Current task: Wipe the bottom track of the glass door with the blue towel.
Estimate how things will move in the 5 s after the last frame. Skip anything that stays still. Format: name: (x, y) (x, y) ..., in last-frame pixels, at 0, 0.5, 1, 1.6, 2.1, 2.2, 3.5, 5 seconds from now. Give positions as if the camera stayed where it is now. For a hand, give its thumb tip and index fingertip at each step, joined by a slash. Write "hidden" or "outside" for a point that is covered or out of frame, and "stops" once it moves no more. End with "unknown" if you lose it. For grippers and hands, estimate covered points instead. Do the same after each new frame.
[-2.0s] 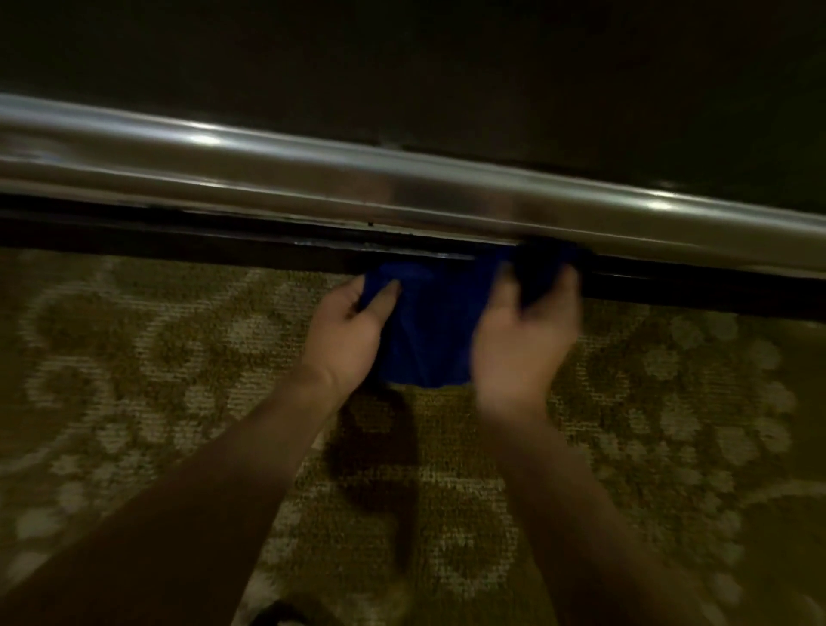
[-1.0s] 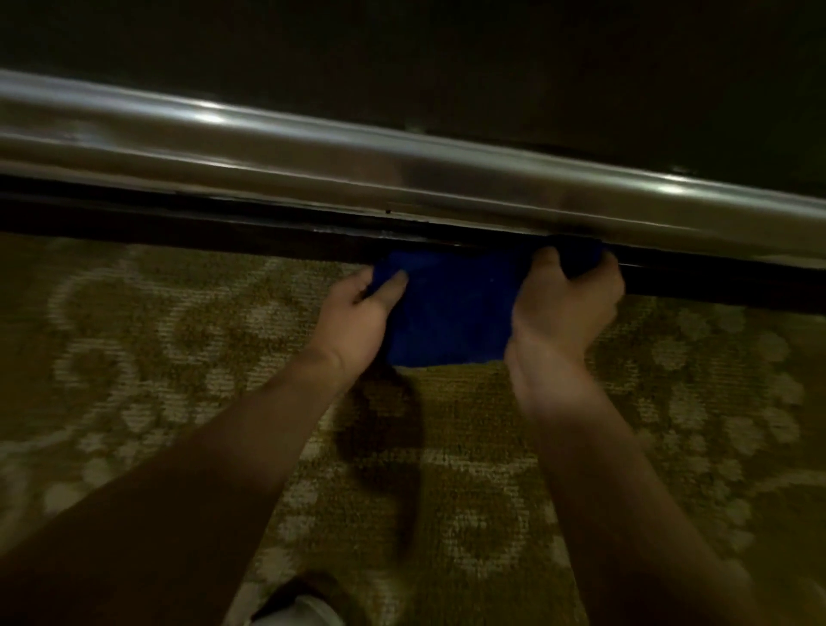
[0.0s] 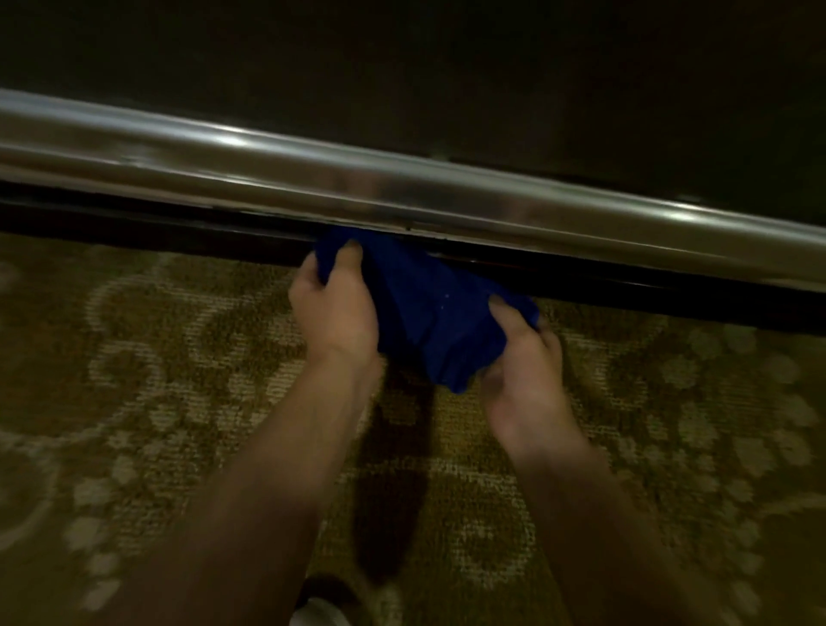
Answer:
blue towel: (427, 307) (452, 308) (473, 312) (374, 317) (361, 328) (356, 324) (273, 287) (277, 300)
left hand: (364, 242)/(364, 233) (381, 234)/(361, 245) (410, 251)/(400, 246) (309, 270)/(308, 257) (290, 284)/(301, 282) (279, 284)/(297, 281) (200, 248)/(215, 249) (210, 261)/(235, 261)
right hand: (484, 299)/(498, 290) (497, 310)/(514, 302) (528, 316)/(546, 308) (439, 316)/(448, 298) (425, 320)/(438, 306) (422, 323)/(439, 306) (360, 243)/(350, 233) (364, 238)/(405, 232)

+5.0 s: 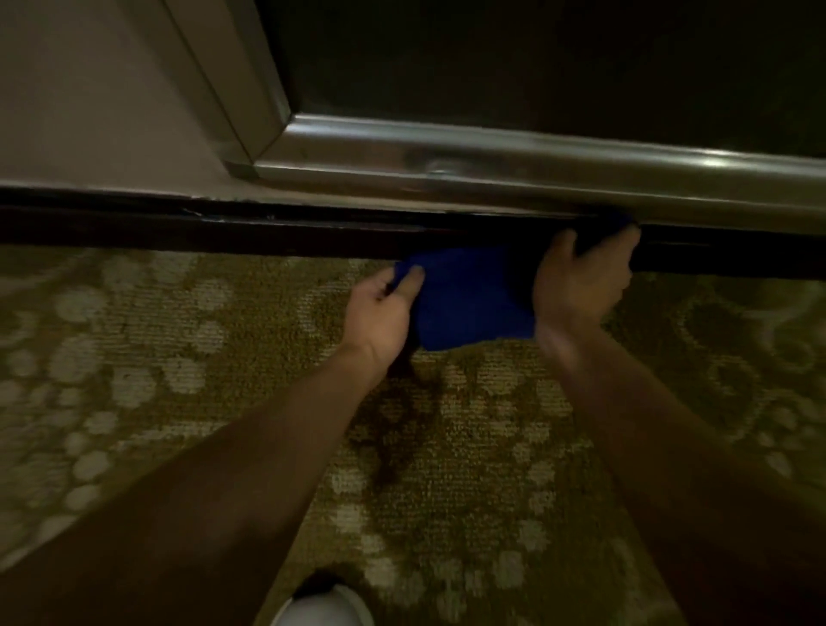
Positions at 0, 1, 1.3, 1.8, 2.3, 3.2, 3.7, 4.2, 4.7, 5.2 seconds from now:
blue towel: (484, 294) (426, 281) (492, 294) (383, 288) (364, 273) (261, 386) (253, 289) (250, 273) (208, 279) (233, 283)
left hand: (425, 263)/(430, 262) (338, 212)/(350, 202) (460, 224)/(470, 236) (318, 260)/(320, 242) (336, 296)/(343, 278) (123, 354)/(150, 331) (178, 260)/(199, 245) (191, 266)/(217, 254) (176, 270)/(196, 253) (187, 269)/(197, 254)
right hand: (581, 230)/(610, 221) (476, 275)/(487, 266) (522, 291)/(519, 296) (446, 248)/(459, 248) (403, 217)/(414, 218) (354, 330)/(361, 318) (293, 265)/(327, 259) (311, 226)/(339, 212) (244, 222)/(273, 215) (285, 218)/(322, 220)

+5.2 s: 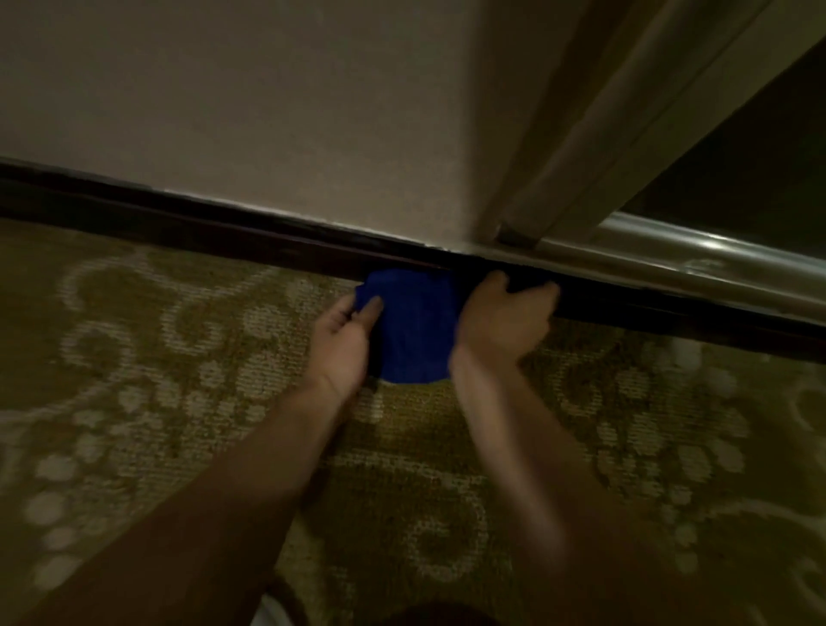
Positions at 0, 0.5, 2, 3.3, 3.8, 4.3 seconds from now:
blue towel: (426, 323) (428, 323) (436, 322) (454, 403) (442, 394) (448, 397)
left hand: (378, 302)/(392, 290) (378, 296)/(388, 285) (366, 280)/(369, 263) (399, 362)/(398, 372) (398, 356)/(380, 375) (390, 415)/(391, 411)
right hand: (501, 274)/(521, 277) (533, 289)/(549, 294) (514, 305)/(524, 288) (507, 402)/(507, 385) (501, 404)/(514, 401) (484, 405)/(501, 406)

